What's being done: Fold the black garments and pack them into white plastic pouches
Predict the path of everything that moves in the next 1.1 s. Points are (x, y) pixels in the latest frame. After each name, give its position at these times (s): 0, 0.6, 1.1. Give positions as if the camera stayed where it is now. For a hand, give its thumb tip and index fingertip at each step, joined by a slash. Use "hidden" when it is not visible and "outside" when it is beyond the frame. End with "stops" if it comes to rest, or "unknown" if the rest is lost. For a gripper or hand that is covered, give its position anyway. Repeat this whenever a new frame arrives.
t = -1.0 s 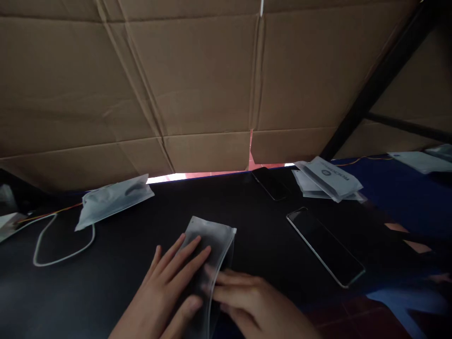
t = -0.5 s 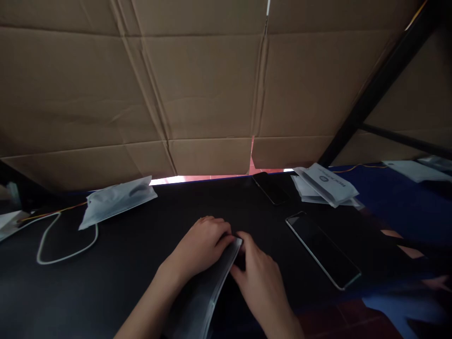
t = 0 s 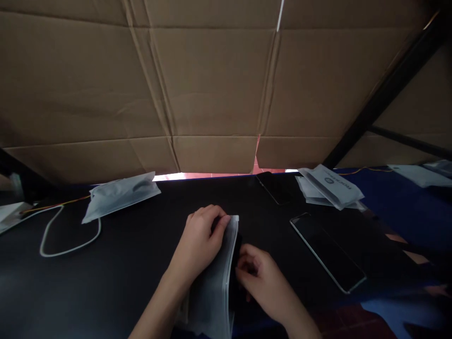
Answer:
left hand: (232, 224)/(227, 214) (239, 228)/(235, 226) (231, 223)/(224, 211)
right hand: (230, 267)/(228, 259) (241, 225)/(239, 236) (229, 271)/(238, 295)

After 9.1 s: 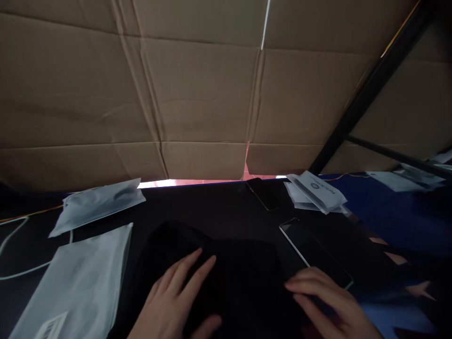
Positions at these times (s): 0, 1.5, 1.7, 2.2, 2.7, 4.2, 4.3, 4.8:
black garment: (219, 282) (216, 276) (218, 283) (220, 287) (211, 284) (201, 285) (200, 286) (228, 273)
left hand: (203, 306)/(207, 259) (206, 243)/(200, 219) (196, 229)/(193, 213) (172, 265)/(180, 260) unknown

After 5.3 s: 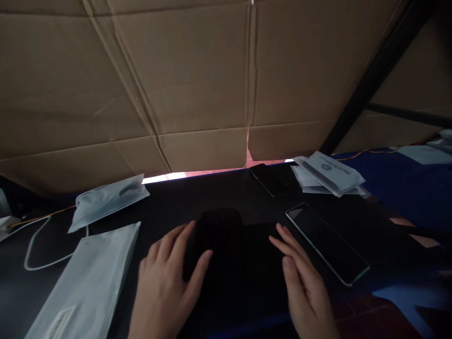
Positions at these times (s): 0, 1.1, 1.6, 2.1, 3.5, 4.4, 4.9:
translucent white zip pouch: (90, 285) (90, 285) (145, 266) (185, 252) (175, 253) (186, 274) (193, 271)
black garment: (218, 262) (222, 266) (222, 266) (222, 266) (221, 259) (231, 262) (228, 264)
left hand: (208, 254)/(199, 225) (202, 278)/(201, 238) unknown
right hand: (284, 258)/(270, 237) (284, 257)/(269, 245) (255, 281)/(235, 273) (200, 274)/(194, 280) (231, 322)/(211, 276) (196, 315)/(201, 277) (190, 326)/(180, 309)

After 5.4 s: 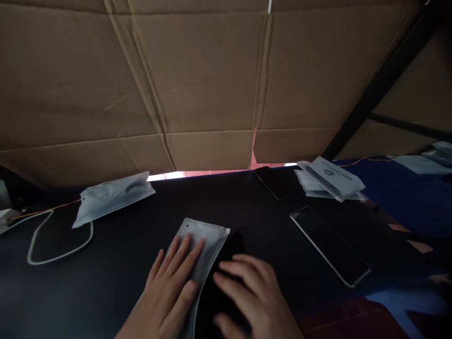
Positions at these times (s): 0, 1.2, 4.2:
translucent white zip pouch: (196, 268) (223, 274) (196, 244)
left hand: (191, 283)/(203, 246) (211, 285)/(219, 246) (200, 257)/(195, 224)
right hand: (214, 310)/(209, 277) (212, 303)/(209, 303) (245, 268)/(240, 239)

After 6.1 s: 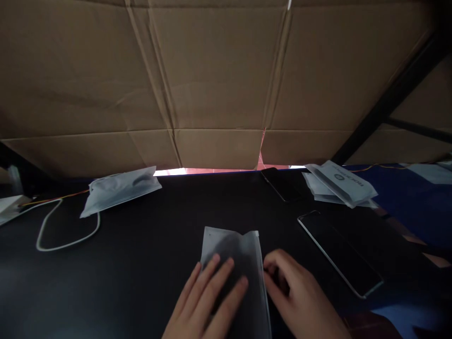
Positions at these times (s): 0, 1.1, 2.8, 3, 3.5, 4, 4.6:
translucent white zip pouch: (233, 278) (111, 264) (98, 270) stops
black garment: (232, 278) (268, 265) (225, 273) (228, 274) (229, 264) (231, 268) (233, 272)
left hand: (244, 334)/(244, 274) (132, 274)/(146, 241) (174, 268)/(176, 266) (189, 248)/(195, 238) (196, 263)/(195, 214) (209, 264)/(209, 221) (209, 229)/(212, 214)
right hand: (265, 270)/(258, 266) (291, 249)/(285, 229) (293, 263)/(278, 252) (286, 247)/(282, 248) (266, 250)/(263, 233) (295, 269)/(275, 248) (266, 223)/(253, 214)

